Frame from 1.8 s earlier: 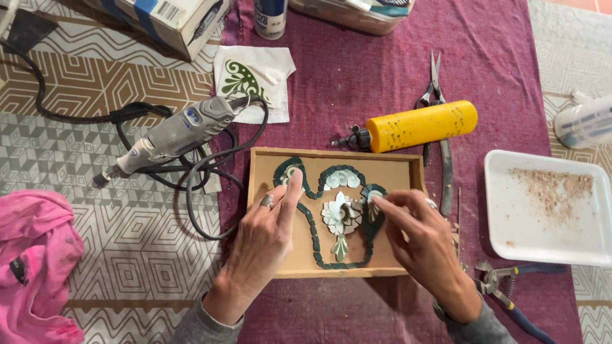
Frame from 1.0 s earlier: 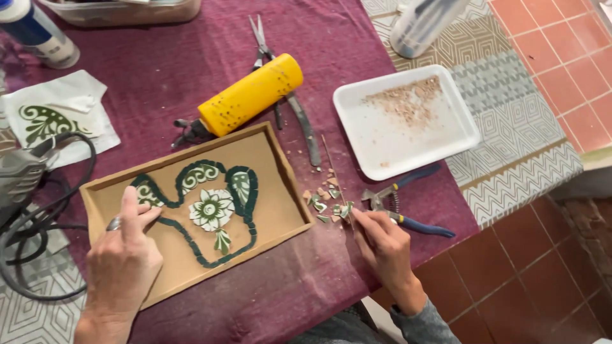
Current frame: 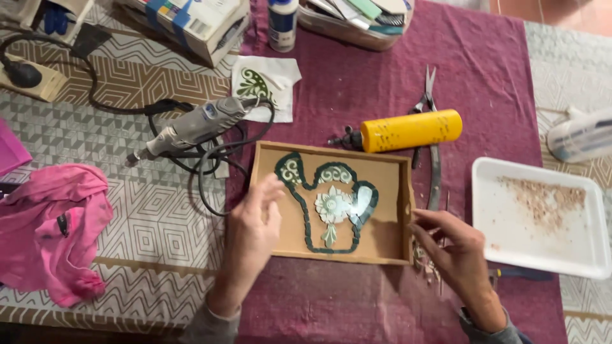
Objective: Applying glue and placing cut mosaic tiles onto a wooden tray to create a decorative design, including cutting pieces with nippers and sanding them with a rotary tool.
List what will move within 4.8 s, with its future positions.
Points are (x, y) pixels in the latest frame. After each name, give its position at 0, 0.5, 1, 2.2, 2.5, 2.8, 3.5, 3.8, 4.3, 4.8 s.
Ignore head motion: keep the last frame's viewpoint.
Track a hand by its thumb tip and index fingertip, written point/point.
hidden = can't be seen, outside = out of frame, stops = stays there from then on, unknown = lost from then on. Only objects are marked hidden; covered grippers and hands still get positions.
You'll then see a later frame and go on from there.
small green and white tile shard: (360, 227) (315, 207) (315, 215) (388, 227) (384, 224) (382, 224) (384, 229) (391, 232) (418, 233) hidden
small green and white tile chip: hidden hidden hidden hidden hidden hidden hidden (449, 230) (470, 227) (448, 231)
left hand: (275, 205)/(273, 178) (304, 220)/(312, 206) (311, 221)/(316, 214) (396, 231)/(400, 221) (391, 229)/(398, 217) (390, 229)/(393, 218) (393, 232)/(396, 221) (399, 233)/(405, 221) (428, 240)/(434, 233) (444, 250)/(451, 221)
right hand: (414, 233)/(413, 215) (316, 222)/(311, 216) (382, 221)/(376, 205) (460, 261)/(462, 242) (451, 246)/(454, 230) (436, 249)/(439, 243) (438, 239)/(439, 229) (457, 237)/(455, 225) (474, 237)/(475, 222) (454, 246)/(451, 230)

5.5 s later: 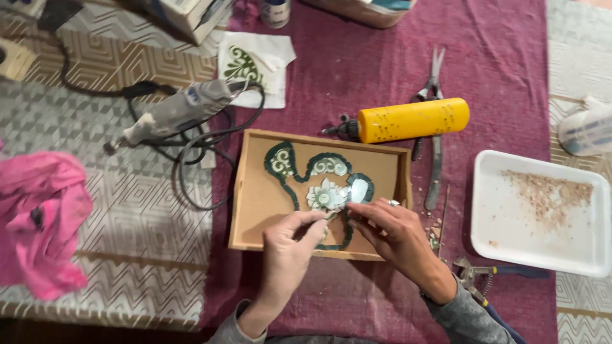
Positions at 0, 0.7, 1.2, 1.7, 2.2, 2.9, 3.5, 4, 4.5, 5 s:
small green patterned tile piece: hidden hidden hidden hidden (440, 257) (438, 254) (340, 199) (285, 180) stops
left hand: (324, 227)/(327, 216) (442, 227)/(440, 230) (423, 225)/(432, 226) (436, 226)/(436, 225) (433, 223)/(436, 223) (430, 229)/(429, 231) (292, 220)/(292, 210) (271, 196)/(269, 186) (275, 198)/(275, 183) (276, 197)/(277, 181)
right hand: (353, 226)/(347, 206) (430, 266)/(433, 259) (434, 269)/(438, 262) (441, 255)/(441, 244) (460, 246)/(457, 236) (452, 265)/(448, 259) (356, 212)/(341, 200) (295, 185)/(285, 178) (292, 186)/(285, 162) (290, 183)/(287, 174)

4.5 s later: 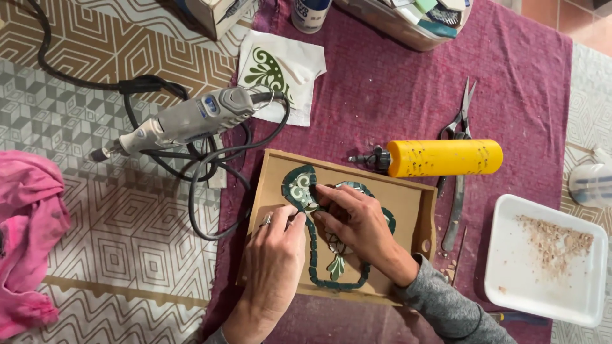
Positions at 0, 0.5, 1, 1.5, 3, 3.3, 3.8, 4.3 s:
left hand: (298, 227)/(300, 212) (300, 227)/(303, 210) (298, 225)/(299, 210) (301, 216)/(303, 206) (300, 218)/(300, 205) (301, 219)/(302, 208) (303, 217)/(300, 204) (306, 215)/(303, 205)
right hand: (320, 218)/(317, 190) (318, 214)/(316, 203) (321, 212)/(316, 205) (320, 214)/(316, 206) (319, 214)/(315, 205) (320, 213)/(316, 206) (320, 213)/(315, 205) (329, 208)/(323, 199)

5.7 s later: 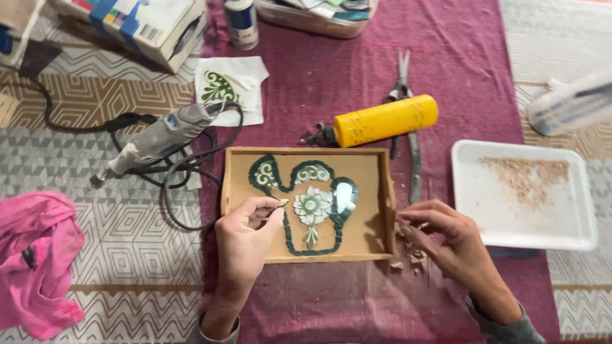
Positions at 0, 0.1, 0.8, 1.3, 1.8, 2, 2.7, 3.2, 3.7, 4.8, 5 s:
blue-handled tile nippers: (497, 254) (497, 254) (497, 254) (473, 273) (461, 268) (456, 262) (457, 261) (461, 261) (480, 271) (488, 283) (493, 282)
small green patterned tile piece: (283, 202) (293, 204) (425, 226) (432, 224) (443, 241) (442, 240) (447, 242) (444, 240) (437, 234) (442, 241) (439, 244)
left hand: (281, 214)/(279, 206) (289, 217)/(288, 208) (423, 229)/(420, 219) (432, 226)/(423, 211) (438, 238)/(432, 228) (439, 239)/(431, 230) (444, 241)/(438, 230) (441, 240)/(435, 229) (433, 234)/(427, 226) (435, 234)/(432, 235) (427, 248)/(432, 240)
right hand: (407, 233)/(399, 216) (426, 242)/(419, 225) (507, 338)/(529, 258) (520, 322)/(520, 263) (484, 299)/(492, 280) (471, 298)/(486, 267) (486, 294)/(488, 269) (481, 295)/(486, 277) (492, 305)/(510, 282) (491, 320)/(535, 274) (491, 321)/(532, 284)

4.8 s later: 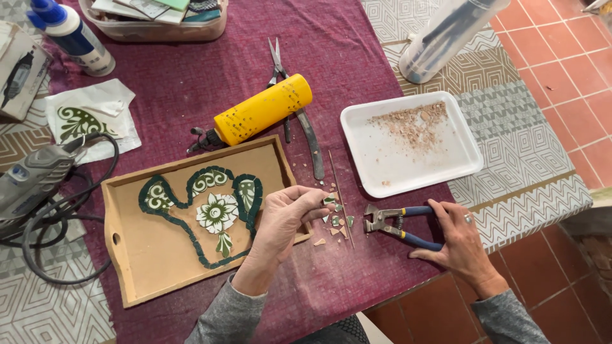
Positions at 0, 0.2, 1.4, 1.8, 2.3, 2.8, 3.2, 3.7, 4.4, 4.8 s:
small green patterned tile piece: (329, 200) (319, 204) (147, 201) (145, 197) stops
left hand: (319, 196)/(321, 198) (309, 211)/(313, 202) (149, 229)/(121, 218) (137, 224)/(112, 211) (151, 227)/(124, 206) (154, 229)/(126, 203) (156, 225)/(132, 202) (158, 226)/(133, 203) (166, 229)/(152, 219) (160, 225)/(150, 217)
right hand: (409, 254)/(429, 202) (401, 255)/(423, 211) (169, 197)/(148, 195) (158, 198)/(146, 195) (151, 198)/(138, 187) (146, 200)/(140, 195) (156, 199)/(145, 193) (156, 203)/(144, 195) (157, 211)/(140, 199) (160, 204)/(148, 197)

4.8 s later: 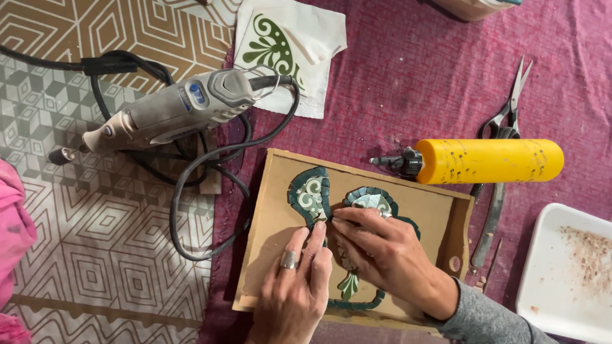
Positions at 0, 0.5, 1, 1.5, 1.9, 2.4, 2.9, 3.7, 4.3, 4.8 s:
small green patterned tile piece: (320, 218) (323, 218) (323, 217) (329, 224) (389, 339) outside outside outside outside outside
left hand: (322, 258)/(322, 248) (323, 255)/(322, 245) (319, 257)/(321, 252) (317, 259)/(317, 238) outside outside outside outside outside outside
right hand: (343, 243)/(334, 226) (355, 243)/(346, 228) (346, 236)/(333, 213) (343, 239)/(337, 224) (406, 343)/(399, 333) outside outside outside outside outside

